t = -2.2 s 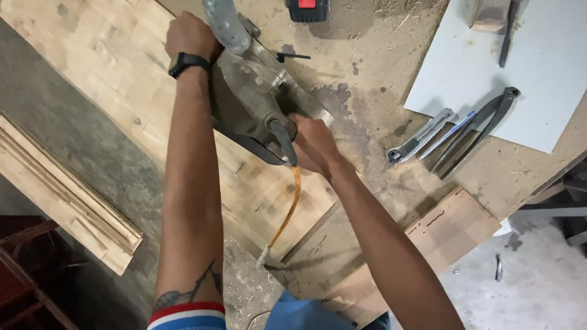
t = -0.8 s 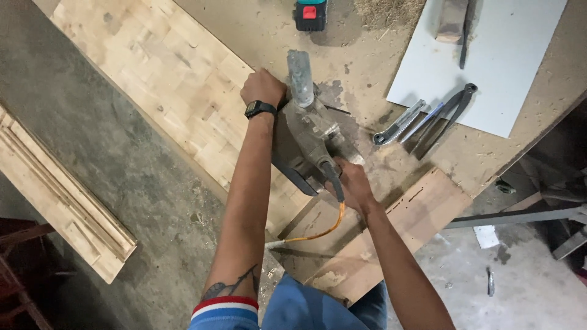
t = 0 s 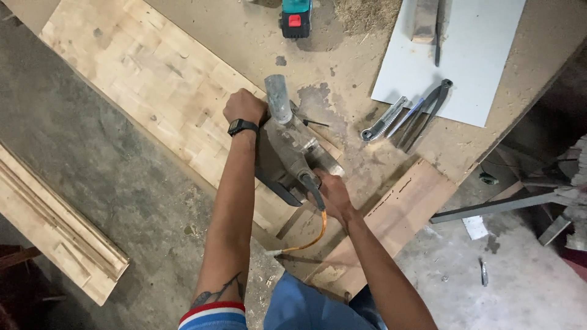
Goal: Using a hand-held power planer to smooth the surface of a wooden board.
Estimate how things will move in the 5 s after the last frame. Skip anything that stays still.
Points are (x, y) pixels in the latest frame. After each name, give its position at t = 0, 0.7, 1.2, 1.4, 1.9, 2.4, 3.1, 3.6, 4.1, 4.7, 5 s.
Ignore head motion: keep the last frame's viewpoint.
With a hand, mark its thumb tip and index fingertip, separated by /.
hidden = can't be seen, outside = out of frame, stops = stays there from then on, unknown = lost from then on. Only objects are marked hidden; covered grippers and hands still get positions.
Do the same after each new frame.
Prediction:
grey corded power planer: (288, 155) (272, 181) (259, 201) (248, 206) (233, 201) (224, 182) (245, 162) (275, 181) (262, 162) (241, 142) (265, 154)
left hand: (251, 102)/(254, 108) (238, 130)/(240, 139) (223, 151)/(227, 157) (214, 159)/(218, 164) (195, 155)/(200, 163) (182, 140)/(188, 145) (206, 116)/(207, 122) (242, 133)/(241, 141) (228, 114)/(227, 121) (206, 97)/(204, 102) (229, 105)/(228, 112)
right hand: (314, 176)/(314, 181) (298, 203)/(295, 207) (274, 226)/(283, 227) (263, 235)/(276, 237) (258, 226)/(258, 218) (250, 206)/(251, 198) (265, 186)/(270, 180) (307, 206)/(307, 198) (290, 182)/(290, 190) (263, 157)/(265, 163) (291, 166)/(290, 171)

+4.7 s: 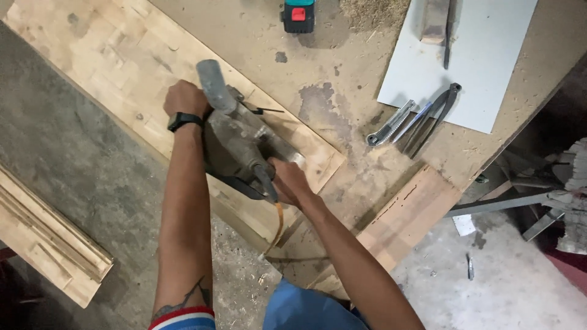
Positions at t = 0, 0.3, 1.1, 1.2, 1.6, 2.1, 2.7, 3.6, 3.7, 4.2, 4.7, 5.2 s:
grey corded power planer: (238, 145) (265, 159) (273, 141) (266, 131) (264, 127) (294, 149) (289, 124) (310, 143) (313, 149) (307, 181) (279, 200) (252, 216)
left hand: (199, 95)/(197, 100) (226, 104)/(224, 112) (232, 89)/(229, 93) (224, 84)/(226, 88) (224, 79)/(223, 84) (253, 94)/(255, 100) (251, 70)/(248, 72) (267, 89)/(268, 97) (274, 96)/(274, 103) (268, 119)/(268, 126) (242, 144)/(247, 149) (214, 164)/(219, 170)
right hand: (264, 164)/(265, 169) (293, 173)/(291, 177) (304, 156)/(305, 168) (291, 172)/(292, 164) (286, 167)/(295, 157) (321, 186)/(323, 178) (314, 165)/(319, 151) (328, 184)/(330, 163) (333, 188)/(333, 170) (338, 205)/(329, 207) (305, 224)/(306, 231) (275, 240)/(284, 246)

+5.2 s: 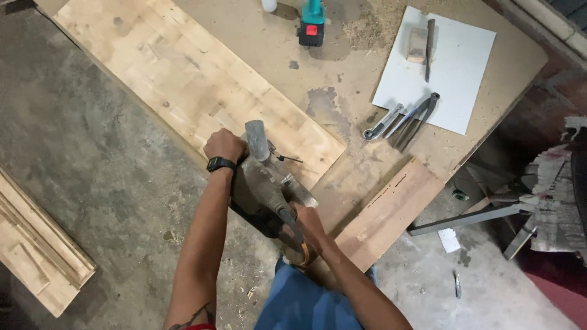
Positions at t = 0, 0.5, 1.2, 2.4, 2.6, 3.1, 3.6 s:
grey corded power planer: (262, 189) (243, 183) (219, 160) (261, 115) (271, 110) (293, 104) (276, 118)
left hand: (232, 143)/(235, 149) (207, 137)/(210, 144) (184, 118)/(183, 125) (228, 73)/(225, 78) (240, 68)/(236, 72) (265, 61)/(261, 64) (249, 70)/(244, 71)
right hand: (283, 208)/(290, 216) (272, 201)/(266, 199) (253, 174)/(244, 169) (276, 142)/(282, 138) (288, 140)/(293, 138) (319, 118)/(312, 124) (297, 147)/(296, 140)

